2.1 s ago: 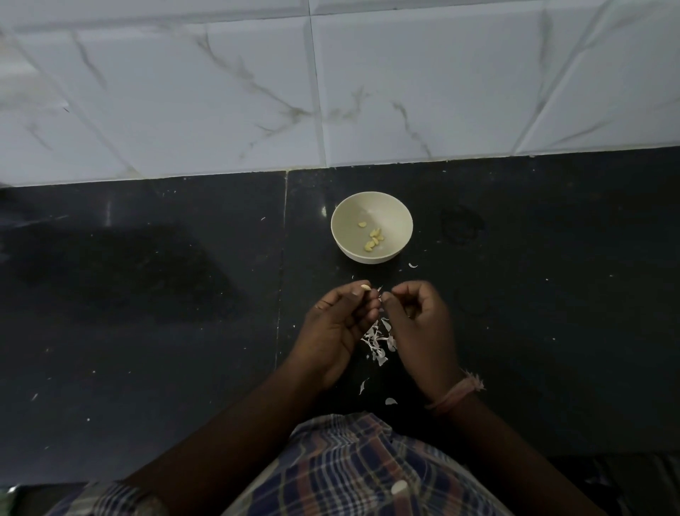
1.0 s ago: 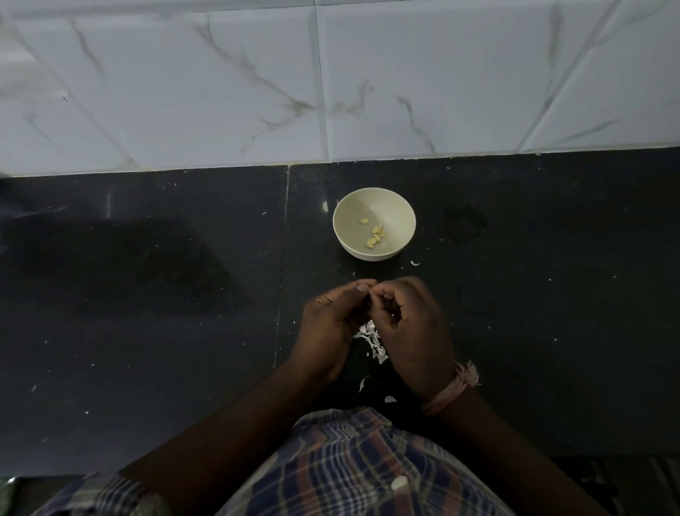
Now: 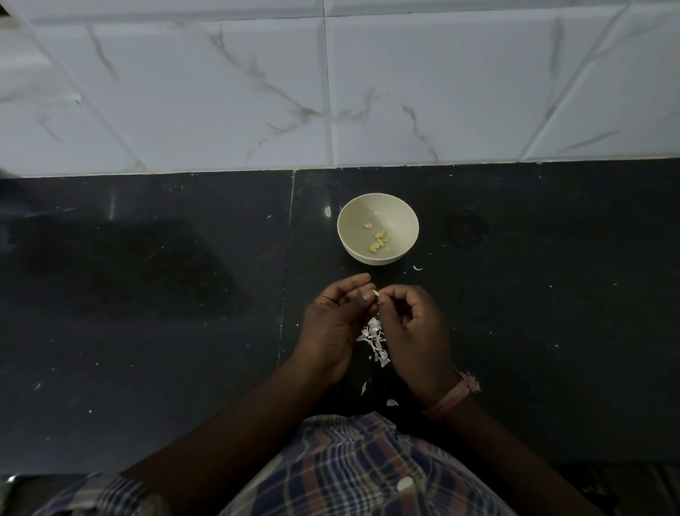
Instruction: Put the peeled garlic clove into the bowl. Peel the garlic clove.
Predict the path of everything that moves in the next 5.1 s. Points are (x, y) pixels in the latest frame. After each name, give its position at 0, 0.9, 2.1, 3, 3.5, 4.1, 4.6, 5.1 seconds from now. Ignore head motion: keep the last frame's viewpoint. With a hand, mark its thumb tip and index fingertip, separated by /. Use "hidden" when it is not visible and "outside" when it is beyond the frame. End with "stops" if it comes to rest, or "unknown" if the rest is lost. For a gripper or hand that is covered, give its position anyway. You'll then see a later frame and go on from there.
small peeled garlic clove: (376, 293) (383, 293) (377, 292) (376, 289) (372, 296) (383, 303) (378, 298) (389, 265)
left hand: (371, 297)/(371, 280) (380, 298)/(379, 278) (374, 297)/(372, 274) (371, 297)/(371, 276) (365, 299)/(367, 284) (375, 305)/(375, 292) (376, 305)/(373, 280) (351, 281)/(359, 267)
right hand: (383, 299)/(382, 295) (383, 303)/(385, 300) (378, 295)/(379, 296) (370, 295)/(374, 301) (381, 303)/(377, 294) (390, 302)/(386, 309) (381, 303)/(388, 280) (392, 266)/(394, 253)

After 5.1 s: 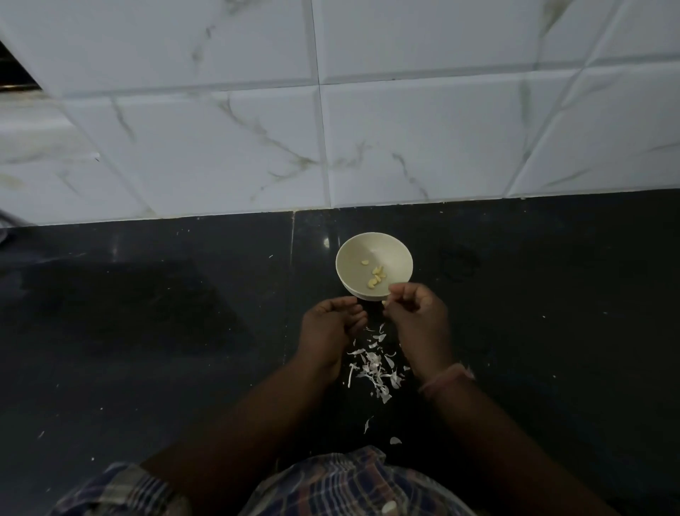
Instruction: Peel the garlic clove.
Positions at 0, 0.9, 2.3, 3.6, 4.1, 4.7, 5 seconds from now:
garlic clove with papery skin: hidden (420, 361) (390, 337) (371, 328) (355, 326) stops
left hand: (350, 318)/(357, 304) (361, 320)/(371, 314) (391, 345)/(393, 341) (369, 332)/(369, 327) (353, 330)/(355, 323) (356, 341)/(359, 326) (353, 339)/(358, 326)
right hand: (388, 303)/(390, 291) (447, 321)/(444, 313) (401, 342)/(393, 341) (375, 327)/(367, 334) (390, 332)/(380, 344) (362, 334)/(362, 332) (364, 335)/(363, 335)

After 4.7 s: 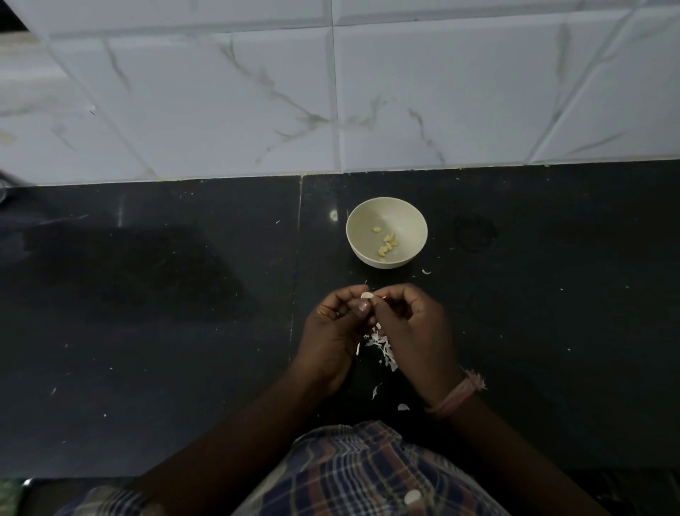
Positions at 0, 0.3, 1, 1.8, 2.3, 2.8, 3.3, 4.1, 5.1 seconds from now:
garlic clove with papery skin: (368, 295) (367, 295) (373, 299) (384, 307) (387, 324) (390, 334) (383, 327) (389, 332) (387, 335)
left hand: (368, 308)/(371, 293) (365, 305)/(370, 292) (370, 306)/(370, 301) (380, 315)/(382, 310) (377, 334)/(384, 329) (377, 343)/(385, 338) (380, 331)/(376, 322) (378, 339)/(387, 333) (377, 337)/(388, 333)
right hand: (375, 300)/(375, 298) (377, 302)/(375, 302) (384, 301)/(380, 295) (385, 320)/(385, 317) (383, 338)/(399, 354) (378, 340)/(386, 354) (388, 333)/(383, 337) (400, 333)/(394, 339) (393, 335)/(388, 335)

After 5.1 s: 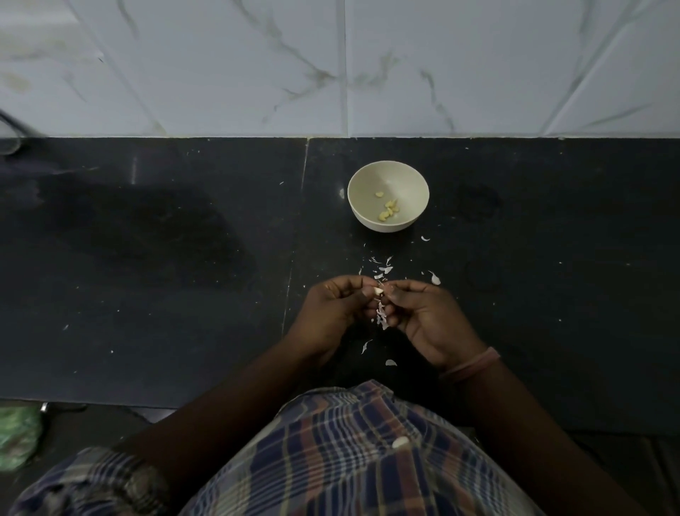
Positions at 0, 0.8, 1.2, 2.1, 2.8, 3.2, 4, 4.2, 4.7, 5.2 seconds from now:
garlic clove with papery skin: (378, 290) (378, 280) (370, 275) (351, 279) (363, 277) (366, 275) (374, 269) (370, 271) (369, 259) (371, 258)
left hand: (369, 292)/(379, 289) (377, 289)/(383, 281) (370, 281)/(376, 273) (355, 283)/(359, 278) (362, 283)/(367, 272) (362, 282)/(358, 266) (372, 276)/(370, 275) (369, 277)/(370, 276) (366, 268)/(372, 260) (367, 263)/(372, 259)
right hand: (384, 291)/(379, 291) (390, 271)/(384, 273) (402, 275)/(391, 263) (380, 287)/(376, 260) (394, 283)/(388, 274) (377, 277)/(371, 259) (381, 272)/(374, 269) (379, 278)/(371, 270) (381, 265)/(378, 261) (379, 263)/(377, 261)

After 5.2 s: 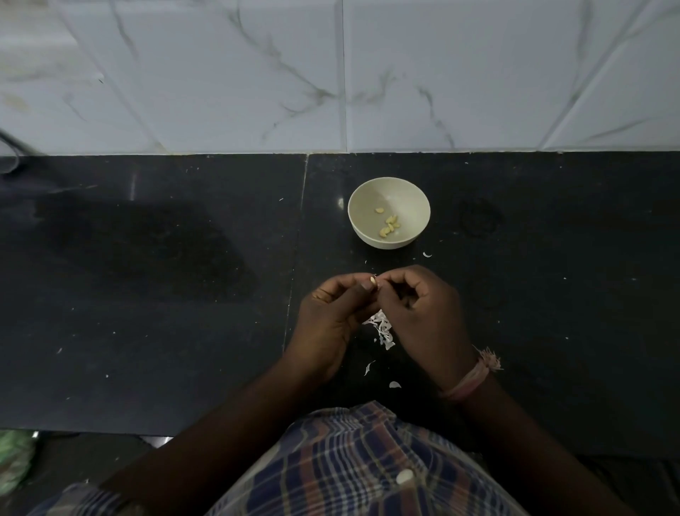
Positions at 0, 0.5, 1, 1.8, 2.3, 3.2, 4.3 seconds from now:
left hand: (370, 285)/(375, 280) (369, 290)/(375, 282) (369, 283)/(375, 280) (362, 273)/(367, 269) (362, 273)/(369, 268) (365, 274)/(374, 273) (364, 269)/(373, 269)
right hand: (381, 284)/(380, 282) (380, 289)/(379, 289) (378, 279)/(377, 286) (375, 278)/(383, 249) (376, 276)/(392, 237) (393, 277)/(393, 265) (376, 280)/(374, 274)

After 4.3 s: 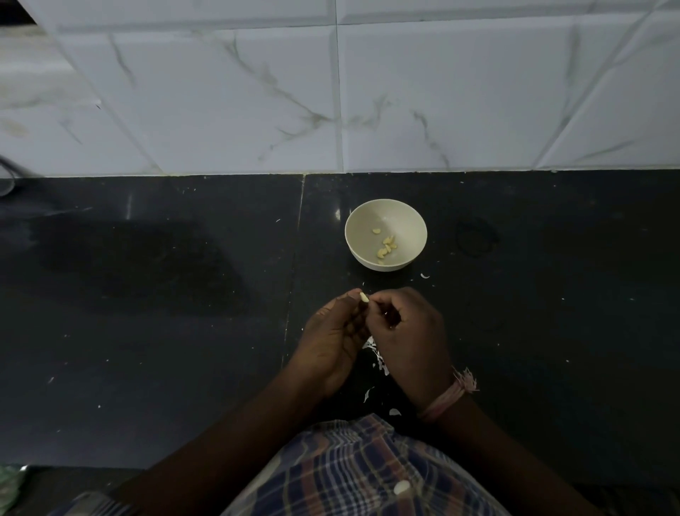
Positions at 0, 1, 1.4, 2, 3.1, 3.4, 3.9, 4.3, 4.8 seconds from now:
garlic clove with papery skin: (364, 298) (372, 301) (366, 296) (375, 306) (378, 296) (378, 300) (375, 300) (367, 294) (373, 304)
left hand: (362, 295)/(371, 296) (369, 303)/(374, 300) (361, 299)/(365, 295) (371, 306)/(376, 303) (376, 301)/(376, 294) (376, 304)/(379, 299) (375, 305)/(377, 299) (365, 297)/(367, 291) (372, 306)/(377, 298)
right hand: (374, 307)/(372, 301) (376, 305)/(374, 308) (379, 302)/(374, 299) (375, 317)/(378, 314) (377, 303)/(379, 308) (379, 306)/(380, 313) (410, 287)/(409, 315) (379, 309)/(376, 300) (373, 315)/(378, 312)

